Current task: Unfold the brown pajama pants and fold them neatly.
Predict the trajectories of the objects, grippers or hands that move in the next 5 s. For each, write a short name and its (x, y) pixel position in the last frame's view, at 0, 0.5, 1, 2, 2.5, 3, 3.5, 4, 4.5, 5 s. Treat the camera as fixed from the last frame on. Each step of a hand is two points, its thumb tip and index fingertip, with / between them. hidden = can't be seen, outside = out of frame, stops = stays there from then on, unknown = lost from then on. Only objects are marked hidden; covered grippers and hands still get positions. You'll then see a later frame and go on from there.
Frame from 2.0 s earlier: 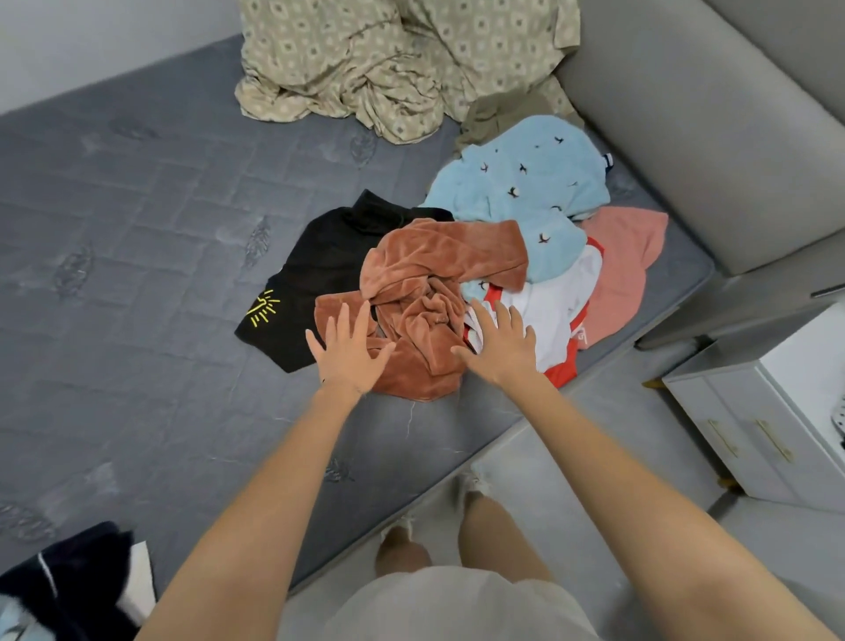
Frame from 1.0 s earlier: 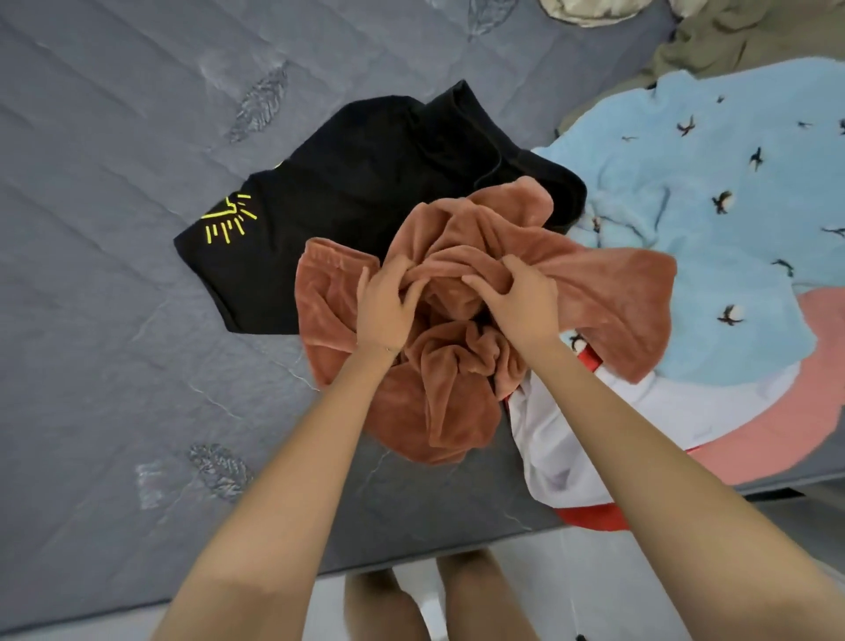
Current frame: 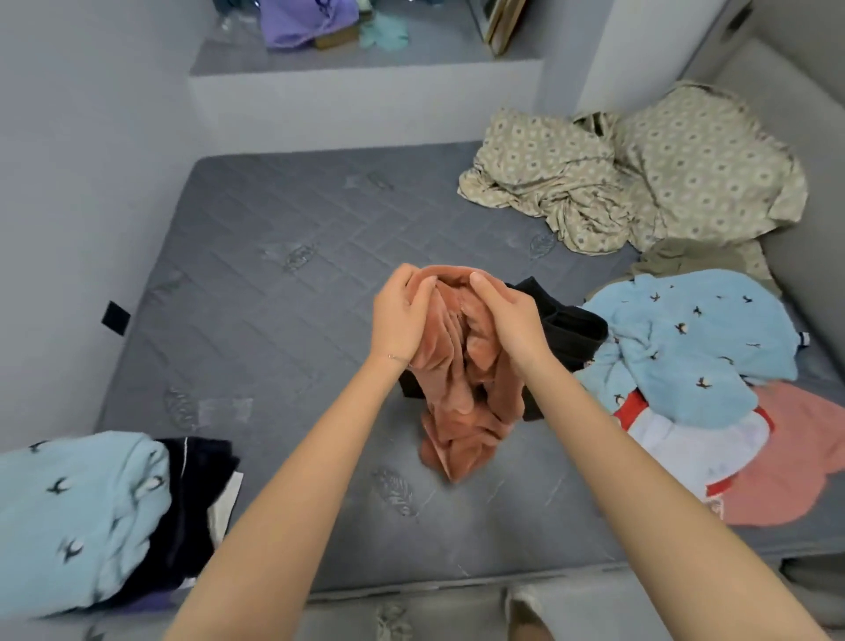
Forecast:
brown velvet pajama pants: (459, 363) (319, 388) (280, 380) (297, 407) (330, 422) (340, 444) (351, 460) (322, 439) (292, 422) (286, 415)
left hand: (426, 281)/(427, 295) (288, 263)/(287, 287) (199, 232)/(203, 255) (277, 369)/(271, 377) (311, 454)/(302, 461) (310, 429)/(306, 421) (361, 416)/(353, 393) (308, 423)/(308, 417) (281, 401)/(259, 375) (253, 401)/(254, 395)
right hand: (473, 281)/(460, 286) (346, 258)/(339, 263) (280, 236)/(287, 276) (315, 365)/(325, 386) (341, 445)/(353, 458) (373, 419)/(382, 415) (379, 415)/(385, 424) (352, 394)/(350, 396) (306, 366)/(305, 363) (325, 322)/(326, 320)

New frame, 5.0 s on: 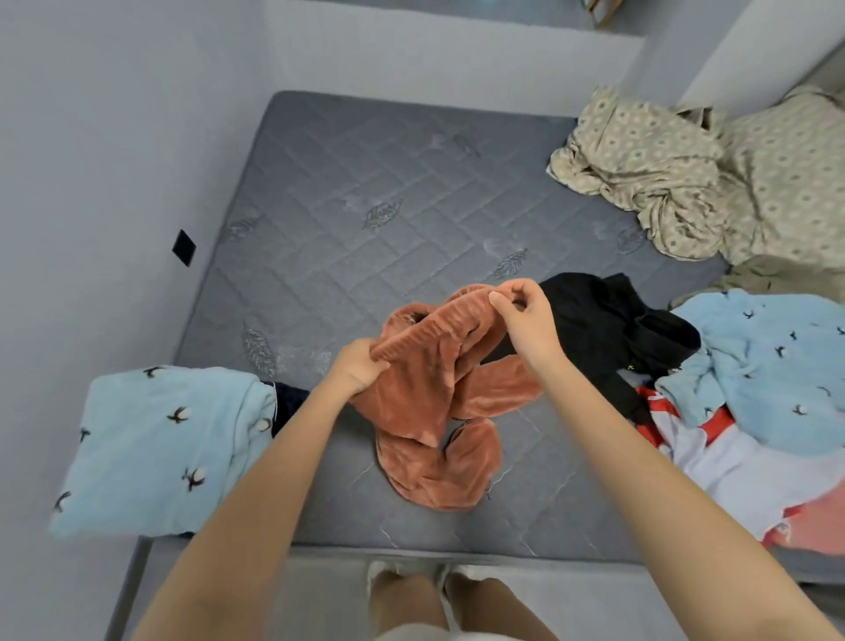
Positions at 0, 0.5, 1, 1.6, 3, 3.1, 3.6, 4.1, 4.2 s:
brown velvet pajama pants: (429, 383) (426, 358) (453, 316) (475, 304) (438, 179) (431, 203) (393, 271) (391, 304) (393, 311)
left hand: (386, 363)/(382, 356) (411, 257)/(398, 258) (390, 212)/(390, 194) (355, 153)/(363, 147) outside outside (360, 5)/(338, 12) (400, 147)/(436, 130) (373, 137)/(410, 142)
right hand: (492, 297)/(499, 295) (494, 346)/(481, 294) (541, 285)/(534, 263) (620, 190)/(590, 203) outside outside (437, 11)/(409, 27) (416, 92)/(406, 113) (423, 134)/(418, 132)

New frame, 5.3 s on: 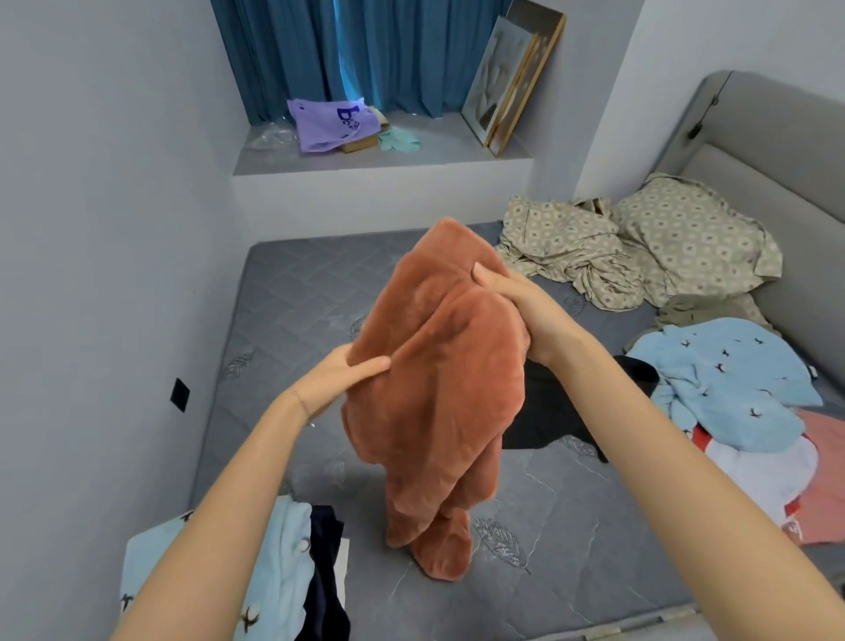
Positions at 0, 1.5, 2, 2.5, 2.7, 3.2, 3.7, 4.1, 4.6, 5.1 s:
brown velvet pajama pants: (442, 397) (528, 471) (509, 467) (509, 467) (509, 467) (509, 467) (503, 461) (510, 456) (505, 467) (506, 473)
left hand: (402, 364)/(397, 352) (583, 400)/(569, 401) (566, 405)/(554, 389) (498, 432)/(482, 415) (457, 445)/(441, 428) (391, 476)/(372, 470) (389, 470)/(387, 474) (420, 435)/(419, 435) (487, 403)/(475, 403) (565, 413)/(558, 404)
right hand: (467, 267)/(447, 267) (632, 407)/(636, 414) (609, 409)/(620, 393) (536, 430)/(542, 405) (504, 442)/(509, 416) (441, 467)/(446, 435) (408, 490)/(417, 458) (428, 455)/(428, 451) (499, 410)/(498, 409) (576, 400)/(573, 406)

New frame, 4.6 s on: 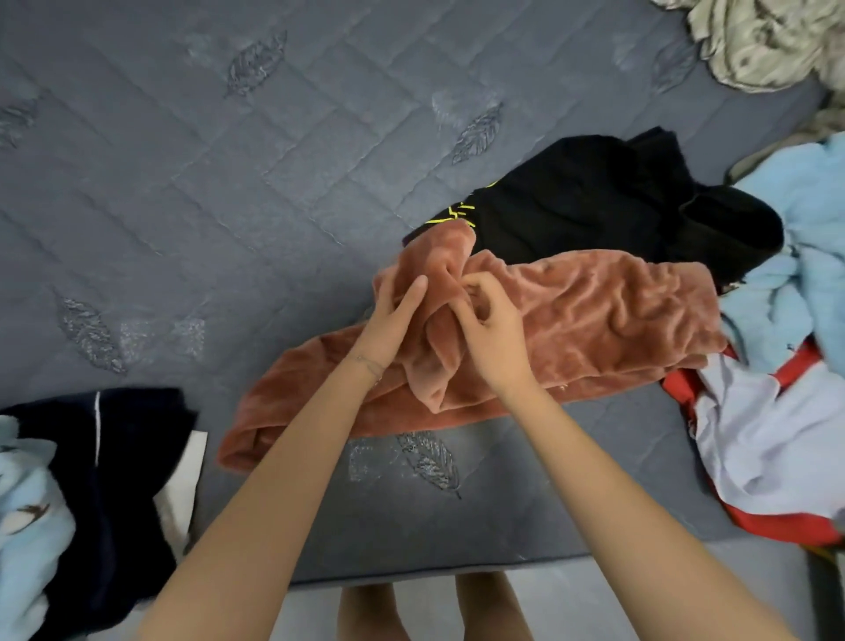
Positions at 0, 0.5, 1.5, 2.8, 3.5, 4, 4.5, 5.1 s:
brown velvet pajama pants: (462, 350) (468, 347) (497, 350) (479, 353) (491, 339) (477, 332) (466, 326) (456, 320)
left hand: (430, 276)/(415, 263) (587, 303)/(578, 279) (302, 377)/(283, 356) (261, 305)/(254, 324) (297, 270)/(291, 280) (239, 305)/(250, 313) (233, 275)/(244, 300) (179, 304)/(193, 322)
right hand: (451, 293)/(450, 291) (618, 282)/(605, 290) (372, 351)/(371, 316) (412, 283)/(427, 291) (443, 255)/(468, 268) (336, 285)/(349, 257) (284, 267)/(306, 277) (276, 267)/(294, 265)

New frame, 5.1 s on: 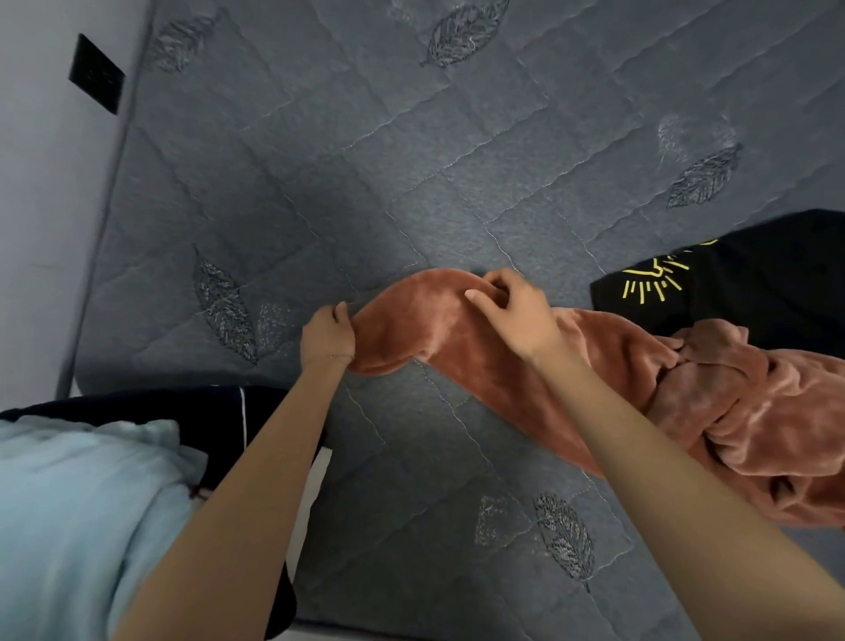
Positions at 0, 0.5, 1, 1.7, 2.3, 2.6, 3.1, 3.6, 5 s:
brown velvet pajama pants: (614, 383) (619, 377) (600, 369) (601, 392) (601, 392) (601, 392) (601, 392) (636, 403) (601, 380)
left hand: (338, 303)/(341, 321) (327, 253)/(342, 269) (340, 254)/(338, 244) (396, 295)/(395, 254) (481, 306)/(475, 259) (591, 335)/(582, 283) (768, 404)/(764, 348) (773, 386)/(766, 373) (349, 243)/(331, 261)
right hand: (467, 293)/(480, 291) (453, 266)/(479, 293) (451, 253)/(444, 254) (425, 311)/(441, 271) (518, 329)/(547, 280) (653, 358)/(695, 312) (807, 415)/outside (808, 408)/(818, 375) (428, 276)/(454, 280)

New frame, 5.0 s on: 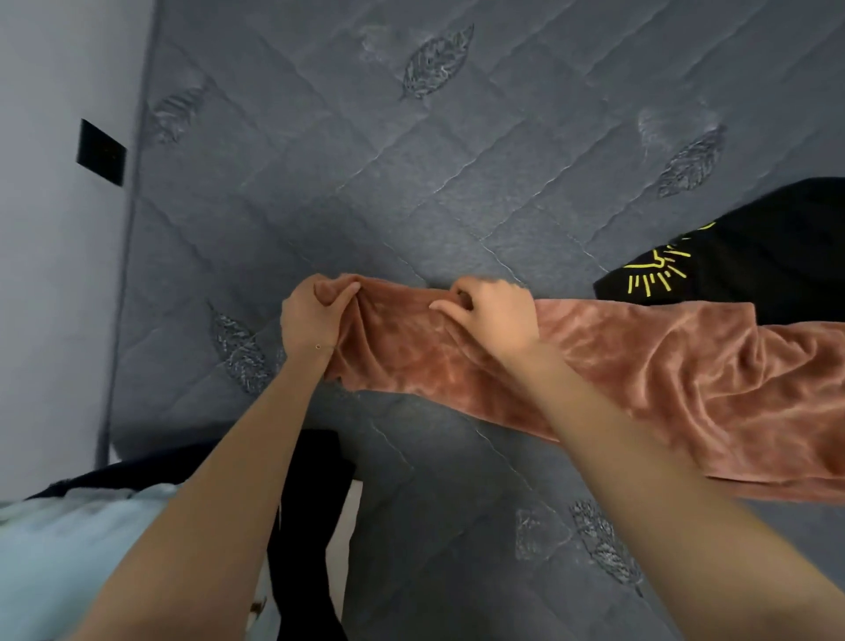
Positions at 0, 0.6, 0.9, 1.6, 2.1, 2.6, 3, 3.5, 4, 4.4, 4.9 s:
brown velvet pajama pants: (621, 377) (613, 380) (612, 382) (583, 381) (583, 381) (583, 381) (597, 379) (550, 383) (527, 372) (485, 353) (470, 360)
left hand: (352, 280)/(337, 299) (354, 290)/(328, 293) (349, 309)/(311, 304) (606, 363)/(599, 306) (787, 402)/(794, 343) outside outside outside (612, 379)/(581, 337) (417, 323)/(393, 309) (338, 341)/(308, 331)
right hand: (433, 301)/(458, 301) (444, 323)/(466, 311) (441, 325)/(461, 309) (661, 365)/(697, 320) outside outside outside outside (662, 364)/(650, 343) (503, 370)/(528, 311) (454, 369)/(474, 310)

